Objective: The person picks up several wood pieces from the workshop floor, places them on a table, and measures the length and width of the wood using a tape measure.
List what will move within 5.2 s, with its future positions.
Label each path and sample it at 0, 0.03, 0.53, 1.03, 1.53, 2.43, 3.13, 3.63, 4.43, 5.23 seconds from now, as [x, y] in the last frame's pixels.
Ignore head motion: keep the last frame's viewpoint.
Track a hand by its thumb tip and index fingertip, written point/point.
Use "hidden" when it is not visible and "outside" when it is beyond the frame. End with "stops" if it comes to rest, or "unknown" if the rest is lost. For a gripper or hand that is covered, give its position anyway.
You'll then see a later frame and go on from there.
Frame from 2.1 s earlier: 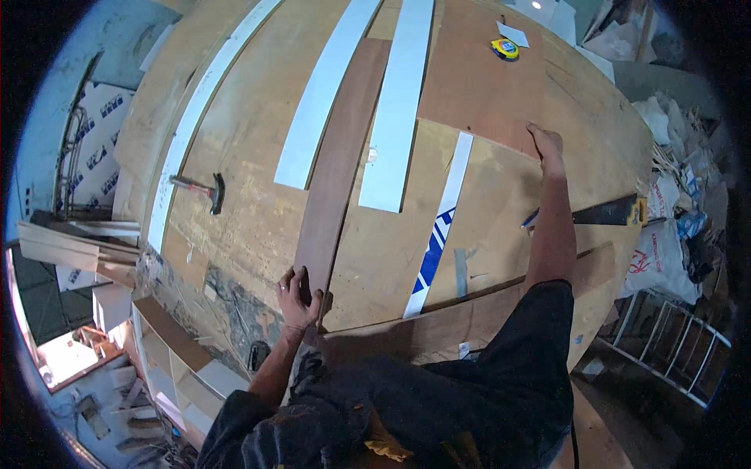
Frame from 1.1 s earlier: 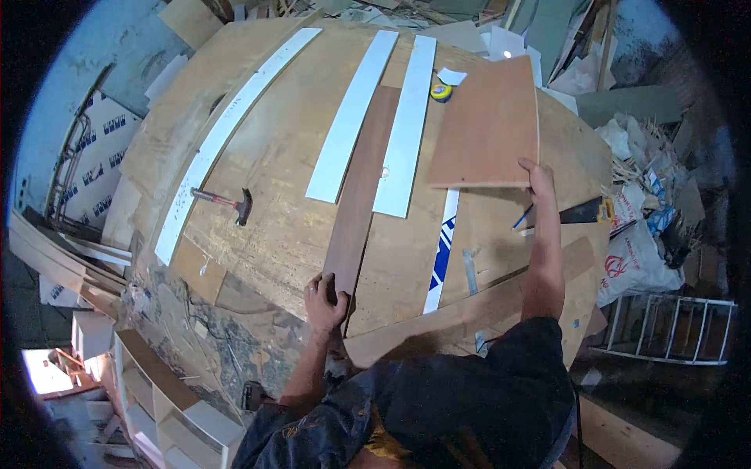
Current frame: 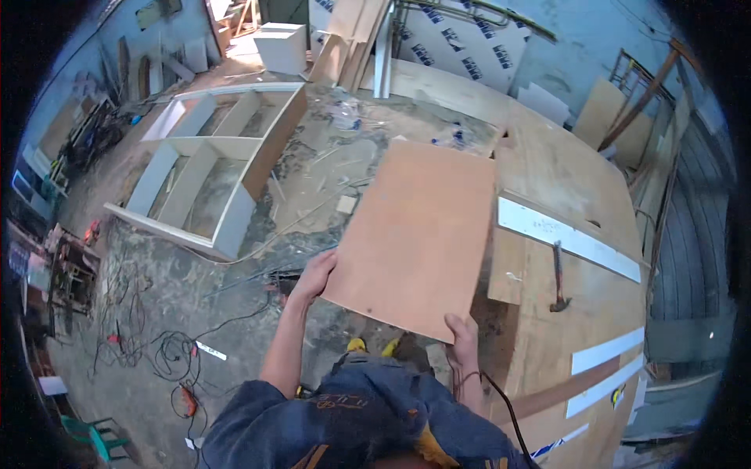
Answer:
plywood panel with one white face: [413, 234] [401, 232] [368, 185] [440, 148] [490, 154] [532, 159] [536, 145] [526, 173] [546, 126] [510, 168]
left hand: [339, 259]/[349, 256] [327, 256]/[336, 254] [318, 226]/[320, 232] [385, 157]/[381, 162] [450, 126]/[452, 129] [492, 144]/[493, 154] [532, 136]/[535, 151] [513, 160]/[504, 164] [534, 107]/[537, 113] [537, 186]/[540, 195]
right hand: [452, 320]/[451, 307] [440, 308]/[438, 296] [398, 215]/[396, 210] [452, 182]/[452, 187] [463, 180]/[461, 186] [502, 130]/[515, 145] [493, 120]/[513, 124] [479, 143]/[500, 144] [531, 126]/[549, 139] [477, 178]/[480, 188]

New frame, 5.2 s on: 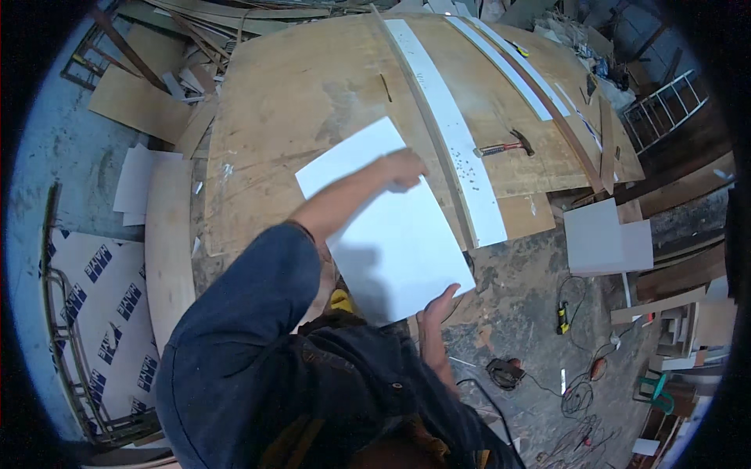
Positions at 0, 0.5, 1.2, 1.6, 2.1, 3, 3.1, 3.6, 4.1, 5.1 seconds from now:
plywood panel with one white face: [387, 229] [406, 216] [420, 217] [401, 220] [404, 207] [395, 161] [398, 158] [392, 143] [385, 124] [380, 115]
left hand: [412, 182]/[420, 175] [327, 268]/[327, 264] [360, 222]/[375, 221] [347, 249]/[351, 251] [355, 198]/[343, 189] [365, 160]/[354, 146] [367, 159]/[356, 144] [361, 141]/[351, 128] [357, 124]/[346, 112] [358, 115]/[352, 103]
right hand: [458, 281]/[442, 267] [476, 277]/[460, 274] [461, 292]/[447, 291] [427, 296]/[418, 312] [422, 288]/[416, 300] [410, 236]/[404, 244] [410, 236]/[407, 239] [400, 217]/[399, 224] [392, 193]/[391, 197] [354, 190]/[361, 169]

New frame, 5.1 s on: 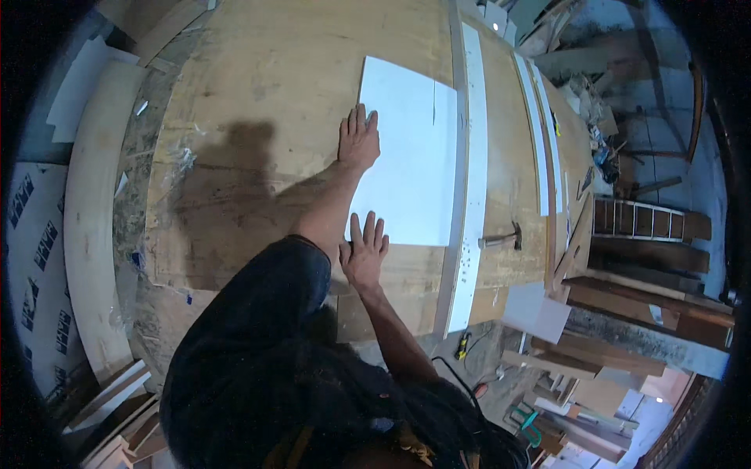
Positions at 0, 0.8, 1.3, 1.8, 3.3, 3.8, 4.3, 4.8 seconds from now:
plywood panel with one white face: [405, 155] [406, 126] [410, 113] [408, 98] [406, 67] [407, 62] stops
left hand: [374, 132]/[372, 111] [374, 112]/[375, 94] [377, 94]/[377, 79] [377, 80]/[377, 64] [381, 48]/[380, 35] [382, 43]/[381, 31] stops
right hand: [341, 241]/[357, 217] [344, 213]/[359, 189] [347, 192]/[362, 168] [347, 160]/[366, 140] [355, 114]/[372, 96] [355, 106]/[372, 92] [356, 104]/[374, 90] [358, 100]/[374, 86]

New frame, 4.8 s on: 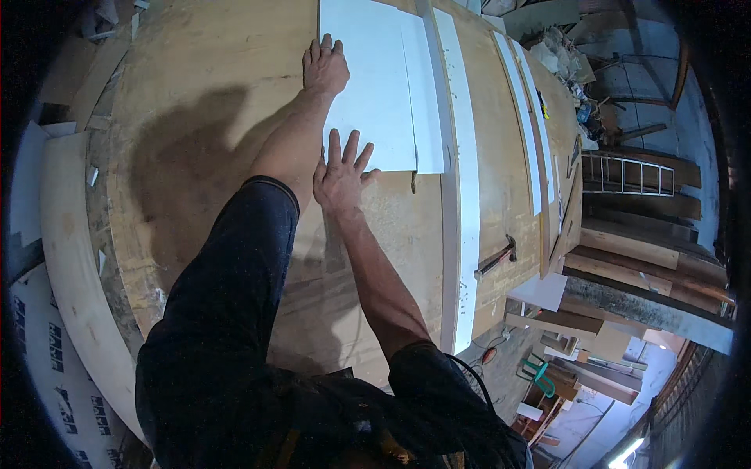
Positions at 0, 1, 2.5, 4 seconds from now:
plywood panel with one white face: [373, 84] [300, 188] [409, 267] [402, 184]
left hand: [341, 56]/[335, 39] [255, 180]/[251, 157] [386, 278]/[385, 254] [378, 174]/[371, 147]
right hand: [322, 159]/[339, 134] [280, 309]/[278, 283] [377, 350]/[390, 336] [367, 271]/[381, 248]

